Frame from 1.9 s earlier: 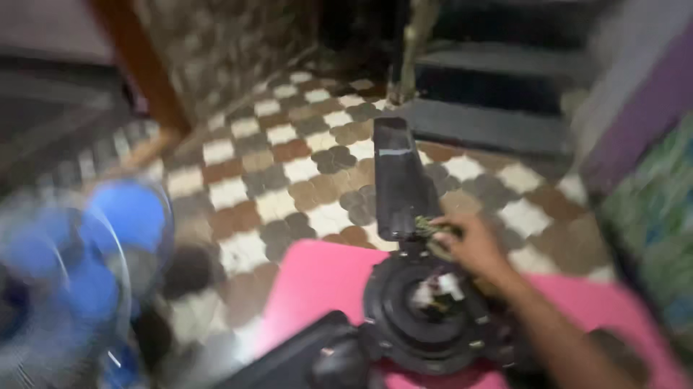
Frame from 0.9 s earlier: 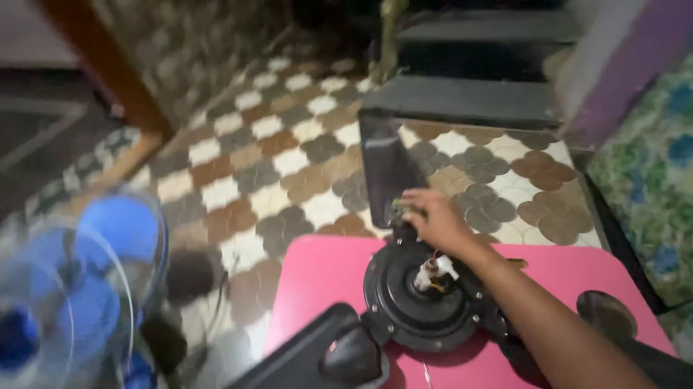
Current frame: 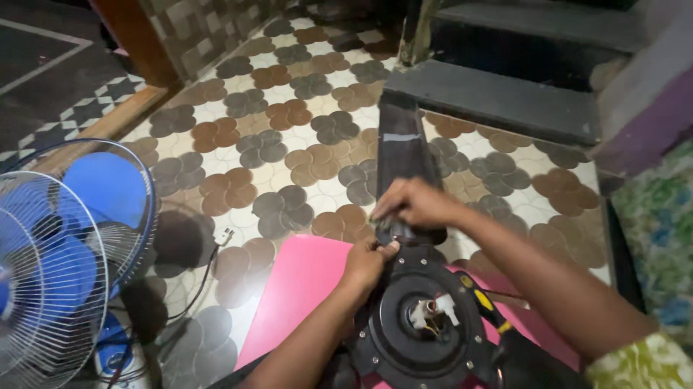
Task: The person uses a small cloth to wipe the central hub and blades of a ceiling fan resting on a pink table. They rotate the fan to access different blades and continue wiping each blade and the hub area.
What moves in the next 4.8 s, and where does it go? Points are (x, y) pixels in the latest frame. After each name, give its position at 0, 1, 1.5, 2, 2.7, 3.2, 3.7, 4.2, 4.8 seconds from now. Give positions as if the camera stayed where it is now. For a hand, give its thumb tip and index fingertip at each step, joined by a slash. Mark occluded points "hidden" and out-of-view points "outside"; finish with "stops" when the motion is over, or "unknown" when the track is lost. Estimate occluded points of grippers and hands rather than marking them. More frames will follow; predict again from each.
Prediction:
small green patterned cloth: (381, 220) (380, 163) (379, 141) (443, 191) (410, 149) (425, 186) (395, 189) (435, 198) (440, 220)
black three-blade ceiling fan: (423, 322) (418, 297) (417, 295) (423, 301) (421, 293) (428, 305) (428, 315) stops
right hand: (403, 212)/(379, 210) (422, 134)/(420, 132) (398, 142)/(394, 141) (456, 179)/(441, 176) (413, 155)/(407, 150) (433, 185)/(425, 180) (415, 187)/(397, 187) (457, 217)/(430, 207) (449, 244)/(433, 227)

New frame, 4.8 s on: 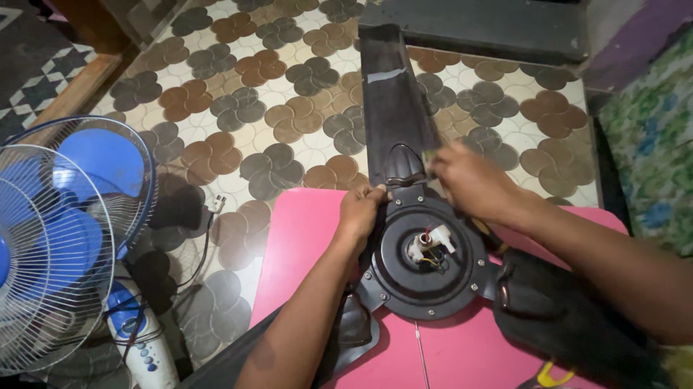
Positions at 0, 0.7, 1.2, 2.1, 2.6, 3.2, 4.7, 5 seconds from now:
small green patterned cloth: (432, 162) (402, 157) (511, 179) (466, 254) (452, 254) (454, 250) (439, 226) (510, 209)
black three-blade ceiling fan: (427, 257) (426, 260) (431, 256) (446, 252) (444, 248) (443, 252) (433, 255) (435, 252)
left hand: (383, 184)/(387, 195) (362, 178)/(378, 175) (380, 172)/(368, 160) (452, 228)/(454, 214) (445, 232)/(445, 214) (436, 228)/(443, 216) (387, 232)/(381, 205) (399, 236)/(391, 206)
right hand: (443, 185)/(425, 170) (415, 201)/(372, 180) (538, 203)/(507, 174) (453, 293)/(442, 275) (437, 290)/(432, 277) (466, 272)/(459, 248) (448, 223)/(431, 222) (524, 198)/(531, 206)

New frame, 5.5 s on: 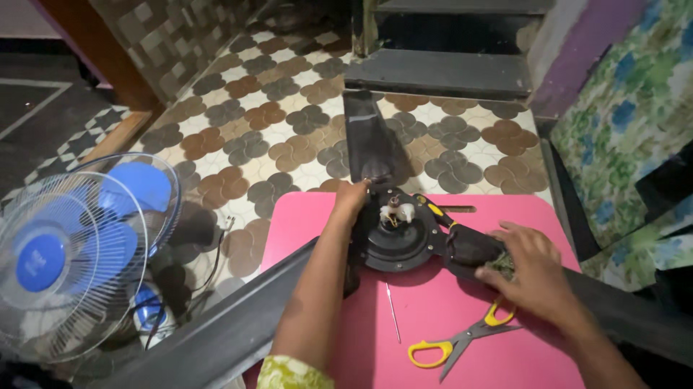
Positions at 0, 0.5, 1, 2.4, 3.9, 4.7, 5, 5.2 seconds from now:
small green patterned cloth: (501, 265) (499, 281) (472, 255) (470, 225) (413, 266) (398, 269) (425, 293) (438, 300)
black three-blade ceiling fan: (395, 229) (391, 236) (355, 236) (363, 225) (374, 224) (373, 224) (375, 224) (381, 230)
left hand: (367, 181)/(358, 190) (359, 179)/(355, 191) (316, 183)/(319, 195) (356, 313)/(325, 261) (355, 257)/(331, 244) (352, 257)/(333, 243) (353, 258)/(330, 241) (370, 257)/(353, 244)
right hand: (483, 276)/(497, 235) (488, 314)/(478, 244) (471, 287)/(445, 225) (468, 255)/(444, 201) (395, 263)/(394, 253) (384, 266)/(392, 260) (406, 301)/(408, 278) (439, 277)/(433, 258)

